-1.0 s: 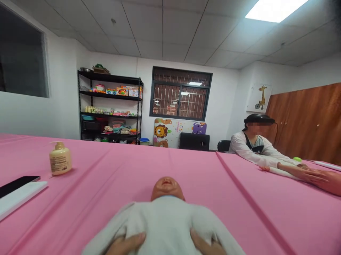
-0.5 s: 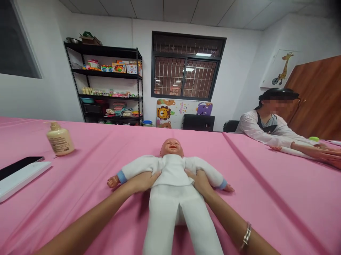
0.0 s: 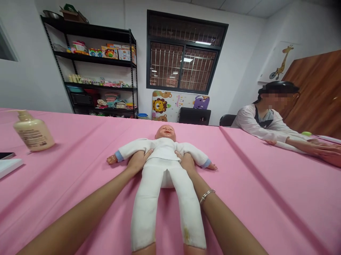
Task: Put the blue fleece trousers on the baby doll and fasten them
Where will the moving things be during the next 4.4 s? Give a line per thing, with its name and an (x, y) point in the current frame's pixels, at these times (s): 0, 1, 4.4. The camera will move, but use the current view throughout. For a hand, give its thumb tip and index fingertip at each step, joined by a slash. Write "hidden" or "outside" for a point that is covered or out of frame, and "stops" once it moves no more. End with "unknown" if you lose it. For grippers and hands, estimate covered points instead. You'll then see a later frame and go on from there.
baby doll in white top: (164, 161) (164, 161) (158, 165)
left hand: (154, 149)/(151, 153) (150, 152)/(146, 158) outside
right hand: (176, 152)/(179, 157) (175, 155)/(175, 157) outside

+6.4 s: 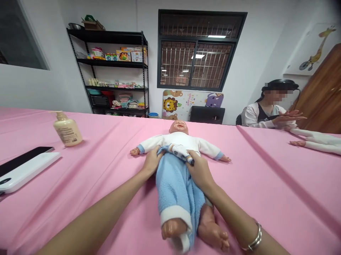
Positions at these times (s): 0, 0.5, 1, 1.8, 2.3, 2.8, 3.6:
baby doll in white top: (177, 156) (179, 155) (179, 154) (185, 155) stops
blue fleece trousers with straps: (177, 188) (174, 191) (177, 181) (181, 193) (177, 198) (183, 204) (181, 183)
left hand: (167, 149)/(167, 149) (171, 155)/(172, 151) (165, 149)/(166, 150) (180, 162)/(187, 147) (178, 183)/(186, 180) (193, 189)/(203, 193) (189, 150)/(191, 149)
right hand: (188, 162)/(182, 152) (181, 165)/(179, 155) (191, 150)/(191, 160) (197, 150)/(189, 154) unknown

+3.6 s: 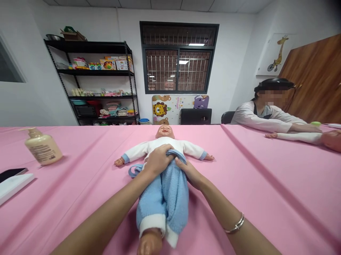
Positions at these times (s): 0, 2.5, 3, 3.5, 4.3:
blue fleece trousers with straps: (165, 190) (171, 183) (171, 173) (173, 185) (173, 181)
left hand: (172, 155)/(174, 154) (150, 155)/(145, 164) (152, 147)/(154, 146) (151, 157)/(154, 157) (156, 160)/(158, 154)
right hand: (175, 157)/(168, 156) (186, 159)/(183, 156) unknown

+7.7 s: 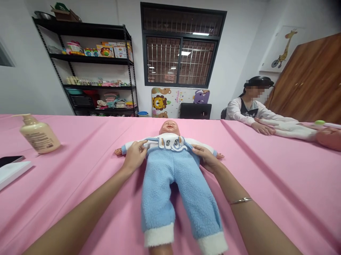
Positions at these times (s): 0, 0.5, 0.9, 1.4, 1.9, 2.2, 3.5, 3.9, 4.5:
blue fleece trousers with straps: (175, 177) (179, 178) (175, 177) (175, 177) (175, 177) (176, 177) (176, 177) (170, 184) (162, 195)
left hand: (146, 149)/(150, 143) (151, 152)/(153, 141) (149, 151)/(152, 145) (154, 150)/(146, 136) (154, 150)/(149, 133) (153, 151)/(150, 134) (158, 153)/(154, 148) unknown
right hand: (192, 151)/(188, 148) (195, 148)/(197, 149) (194, 150)/(195, 148) (193, 145)/(197, 149) (187, 148)/(189, 143) (186, 151)/(187, 146) (190, 144)/(190, 138) (116, 149)/(113, 145) (132, 137)/(130, 129)

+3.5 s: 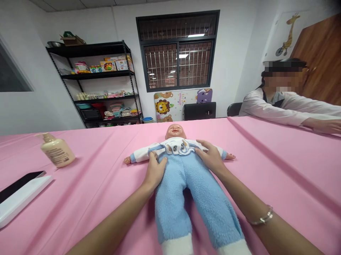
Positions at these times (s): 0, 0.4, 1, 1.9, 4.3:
blue fleece trousers with straps: (186, 182) (181, 190) (174, 202) (177, 188) (186, 189)
right hand: (197, 146)/(196, 140) (124, 158)/(121, 154) (138, 144)/(136, 136) (149, 138)/(148, 132) (185, 181)/(171, 156)

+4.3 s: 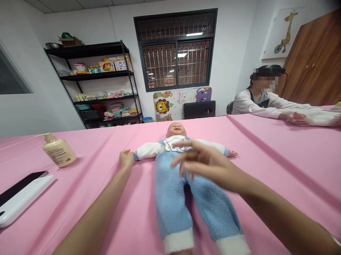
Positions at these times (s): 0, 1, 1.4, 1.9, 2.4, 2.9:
blue fleece trousers with straps: (185, 183) (186, 177) (184, 177) (190, 174) stops
left hand: (134, 155)/(131, 150) (161, 149)/(160, 153) (155, 152)/(154, 149) (193, 143)/(197, 135) (194, 143)/(198, 128) (197, 142)/(197, 127)
right hand: (184, 175)/(170, 153) (205, 146)/(206, 148) (198, 150)/(201, 153) (203, 146)/(204, 142) (225, 142)/(224, 135) (204, 141)/(205, 127)

